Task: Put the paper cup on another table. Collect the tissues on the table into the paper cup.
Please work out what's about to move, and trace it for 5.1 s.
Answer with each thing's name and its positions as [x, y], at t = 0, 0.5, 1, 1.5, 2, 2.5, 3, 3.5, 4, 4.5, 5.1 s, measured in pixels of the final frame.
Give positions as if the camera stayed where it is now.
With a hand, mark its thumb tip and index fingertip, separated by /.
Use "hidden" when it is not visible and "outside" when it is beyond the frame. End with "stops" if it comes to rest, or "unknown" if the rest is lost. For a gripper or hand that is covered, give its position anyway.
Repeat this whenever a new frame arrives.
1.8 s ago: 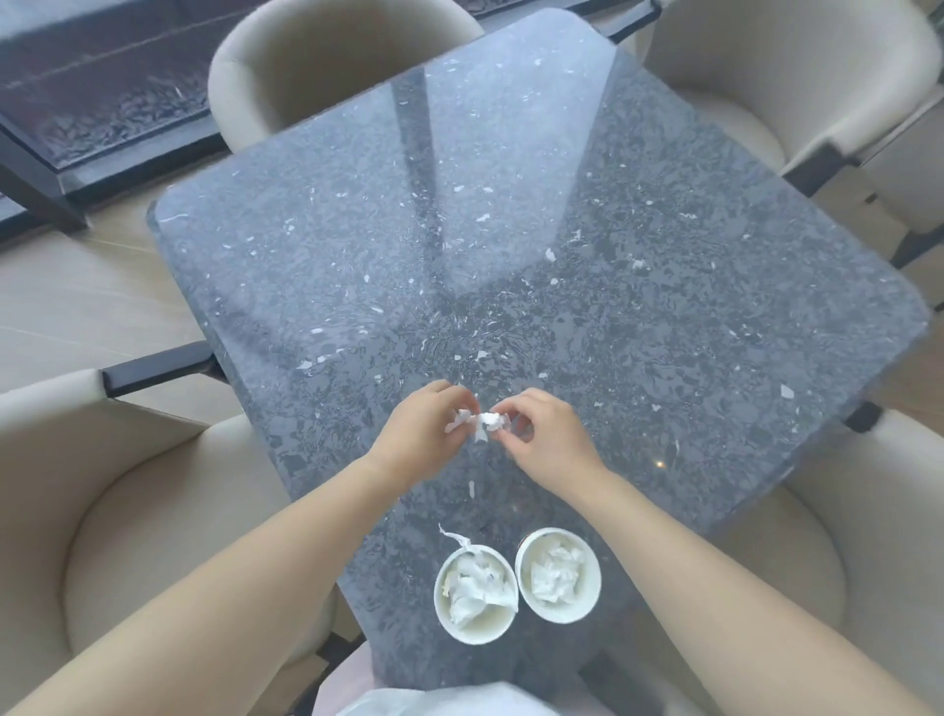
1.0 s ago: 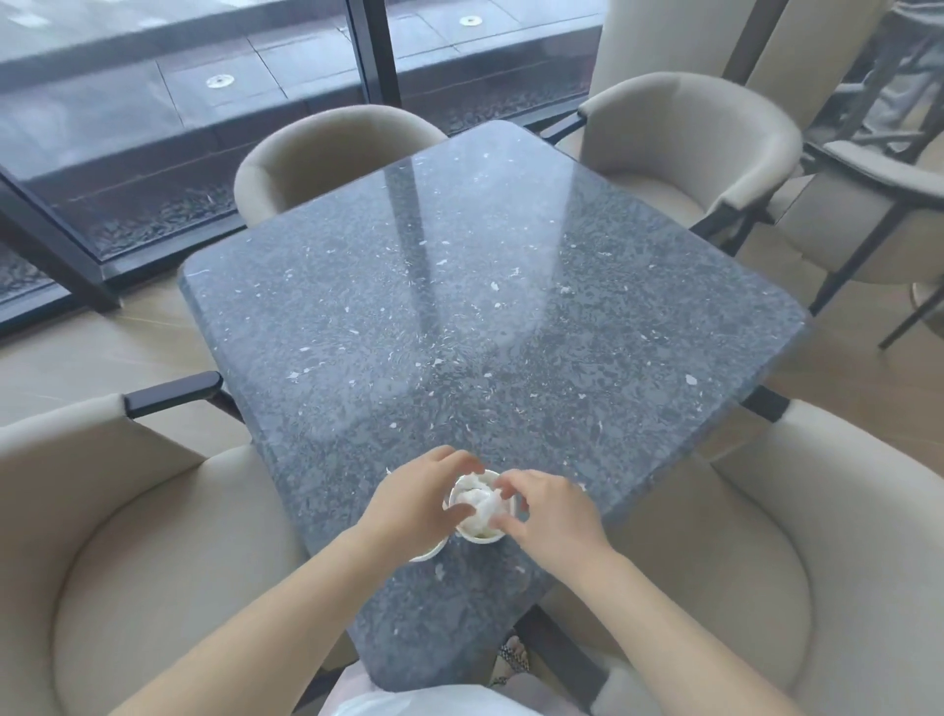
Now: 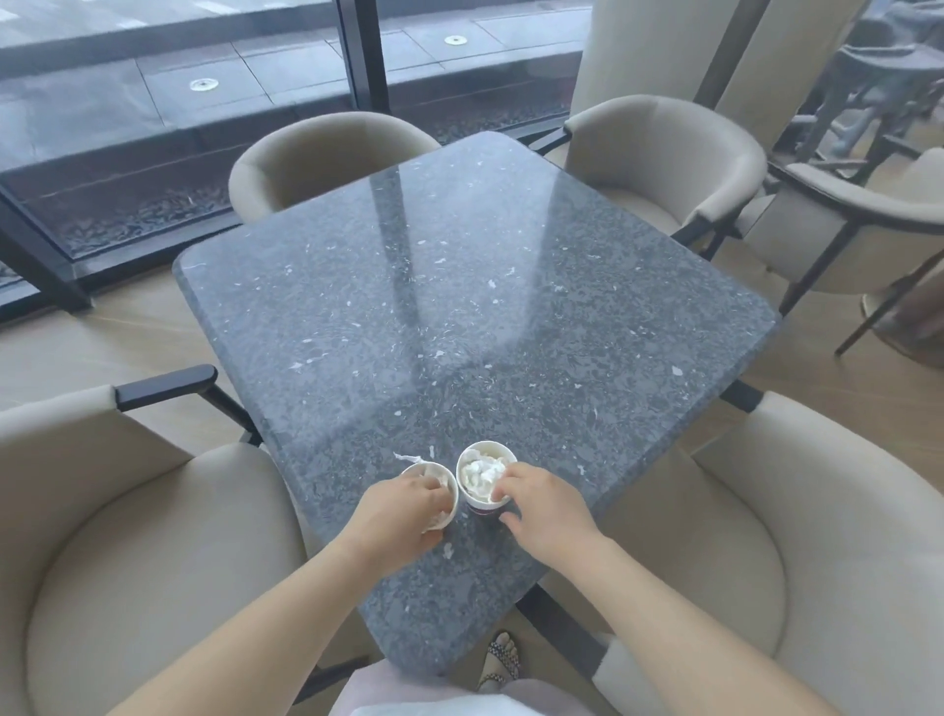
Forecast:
stack of red paper cups with a twisted tissue sticking out: [432, 492] [477, 461] [682, 503] outside outside outside outside outside outside outside outside
stack of red paper cups filled with tissues: [485, 477] [543, 487] [779, 572] outside outside outside outside outside outside outside outside
left hand: [445, 524]/[449, 508] [469, 475]/[487, 458] [681, 522]/[718, 510] outside outside outside outside outside outside outside outside
right hand: [500, 506]/[492, 494] [545, 505]/[548, 494] [786, 600]/[792, 573] outside unknown

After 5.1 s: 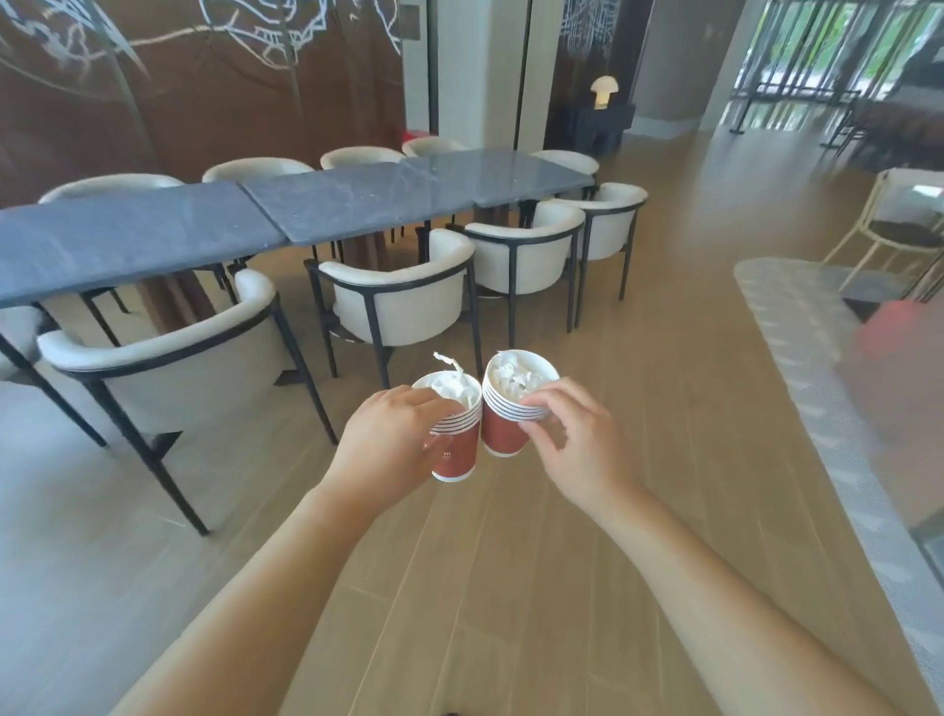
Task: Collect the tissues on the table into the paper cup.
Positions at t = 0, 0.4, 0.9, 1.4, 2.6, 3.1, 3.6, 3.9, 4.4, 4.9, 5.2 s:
stack of red paper cups with a twisted tissue sticking out: [453, 425] [534, 275] [583, 198] [620, 166] [696, 121] [686, 119] [653, 112] [649, 104] [637, 98] [619, 91] [618, 88]
stack of red paper cups filled with tissues: [515, 403] [576, 276] [607, 197] [639, 167] [708, 124] [697, 118] [662, 112] [657, 105] [644, 98] [625, 90] [624, 89]
left hand: [437, 447]/[453, 418] [527, 280]/[539, 268] [578, 203]/[585, 194] [616, 170]/[623, 163] [694, 124]/[698, 121] [683, 122]/[687, 117] [652, 115]/[654, 110] [647, 107]/[650, 103] [635, 101]/[637, 97] [619, 92]/[620, 90] [618, 89]/[619, 87]
right hand: [525, 421]/[522, 407] [583, 284]/[586, 273] [611, 203]/[612, 196] [641, 171]/[641, 165] [711, 126]/[710, 122] [700, 119]/[699, 116] [665, 112]/[663, 110] [658, 106]/[658, 104] [645, 100]/[644, 97] [627, 91]/[626, 89] [625, 91]/[625, 88]

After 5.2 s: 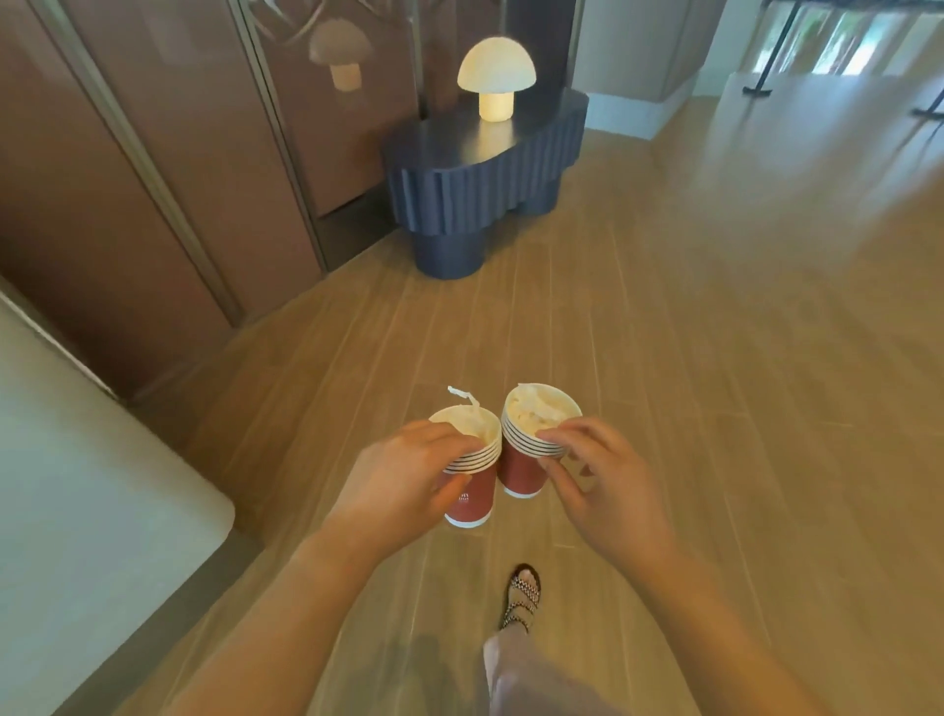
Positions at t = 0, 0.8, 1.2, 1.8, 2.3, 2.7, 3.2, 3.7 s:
stack of red paper cups with a twisted tissue sticking out: [468, 465] [446, 154] [462, 110] [441, 86] [437, 84] [442, 107] [446, 118] [447, 106]
stack of red paper cups filled with tissues: [534, 440] [475, 151] [485, 109] [458, 82] [454, 88] [457, 111] [464, 116] [464, 109]
left hand: [462, 483]/[479, 451] [444, 158]/[448, 146] [459, 113]/[462, 102] [438, 94]/[439, 85] [438, 87]/[438, 85] [443, 110]/[444, 109] [447, 120]/[449, 120] [456, 107]/[450, 107]
right hand: [544, 463]/[538, 438] [480, 156]/[477, 144] [490, 115]/[487, 104] [461, 86]/[459, 82] [457, 91]/[455, 89] [461, 114]/[458, 115] [468, 118]/[465, 120] [466, 111]/[464, 112]

